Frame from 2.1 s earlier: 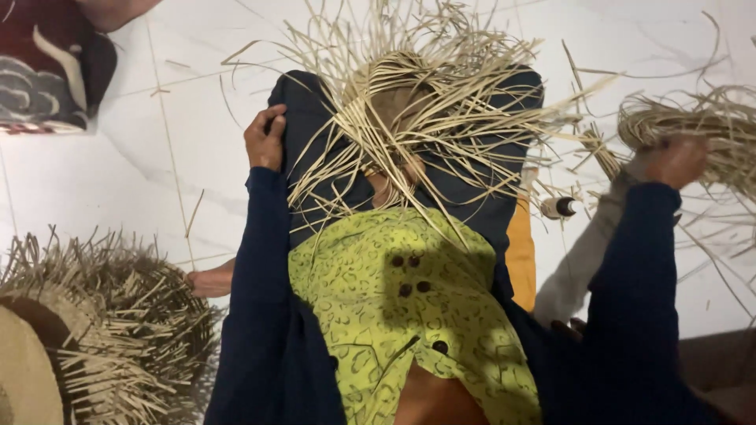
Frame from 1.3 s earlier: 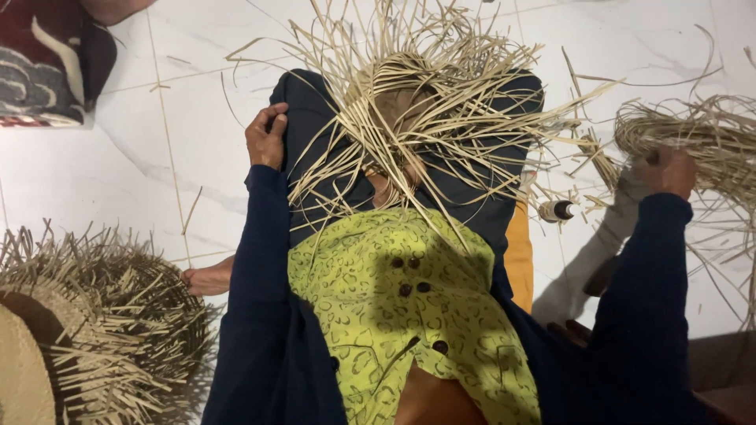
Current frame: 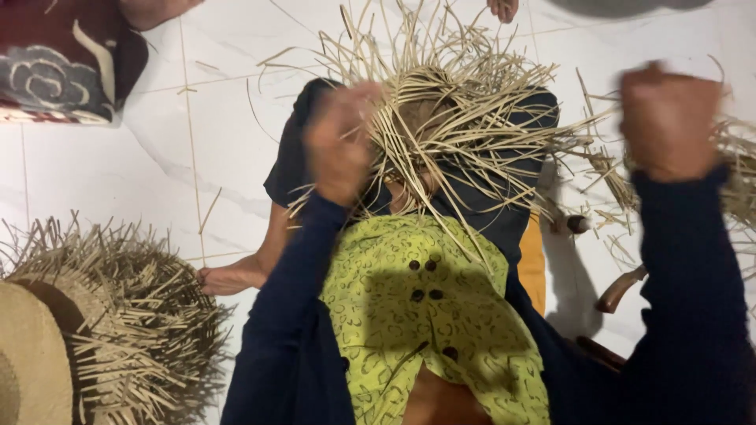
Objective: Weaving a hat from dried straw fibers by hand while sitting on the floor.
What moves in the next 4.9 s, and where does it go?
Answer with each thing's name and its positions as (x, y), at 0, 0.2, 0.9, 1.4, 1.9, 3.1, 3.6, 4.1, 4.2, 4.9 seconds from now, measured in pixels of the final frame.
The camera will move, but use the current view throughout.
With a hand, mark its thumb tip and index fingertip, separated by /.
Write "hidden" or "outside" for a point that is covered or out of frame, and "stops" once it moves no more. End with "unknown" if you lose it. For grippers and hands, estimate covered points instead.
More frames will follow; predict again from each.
single straw strand: hidden (497, 106) (473, 125) (405, 130) (406, 169) (340, 127) (332, 133) (427, 148) (409, 147) (366, 123)
left hand: (366, 110)/(368, 92) (466, 141)/(469, 108) (424, 116)/(429, 110) (236, 123)/(242, 119) (386, 162)/(378, 174) (248, 143)/(257, 143) (199, 147)/(204, 148) (380, 142)/(403, 154) (400, 154)/(410, 160) (343, 135)/(343, 133)
right hand: (646, 71)/(640, 109) (520, 100)/(530, 116) (528, 139)/(523, 136) (688, 142)/(682, 144) (423, 171)/(415, 147) unknown

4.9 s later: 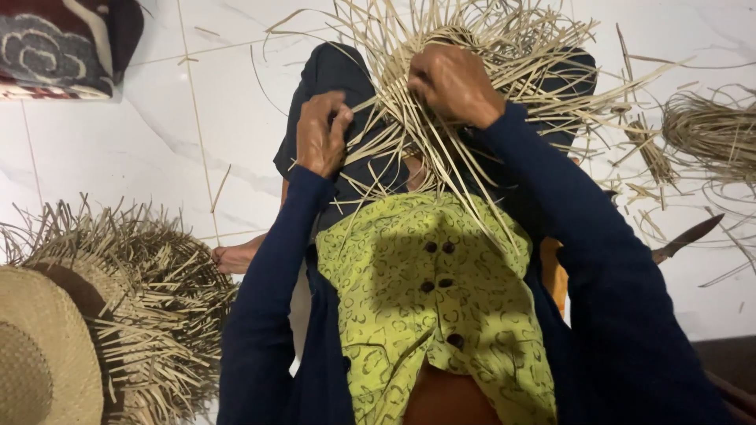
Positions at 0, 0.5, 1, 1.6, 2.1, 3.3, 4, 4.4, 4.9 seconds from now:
single straw strand: (373, 102) (359, 107) (346, 111) hidden hidden hidden hidden hidden hidden
left hand: (348, 117)/(348, 114) (316, 131)/(316, 134) (277, 141)/(280, 144) (363, 120)/(360, 131) (273, 153)/(274, 164) (370, 93)/(370, 97) (374, 95)/(373, 99) stops
right hand: (414, 80)/(422, 87) (412, 71)/(418, 72) (410, 71)/(414, 72) (451, 58)/(446, 56) (419, 64)/(424, 67) (509, 19)/(514, 21) (418, 93)/(416, 80) (396, 55)/(396, 52) (424, 78)/(415, 55)

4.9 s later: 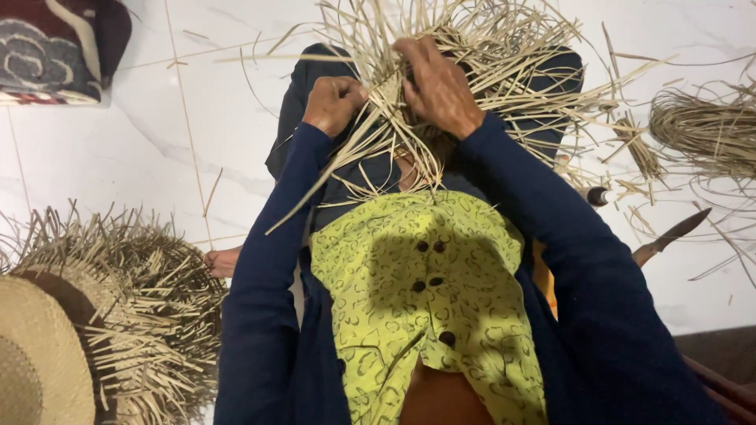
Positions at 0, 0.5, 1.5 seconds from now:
right hand: (410, 75)/(400, 53) (381, 88)/(373, 84) (365, 80)/(369, 82)

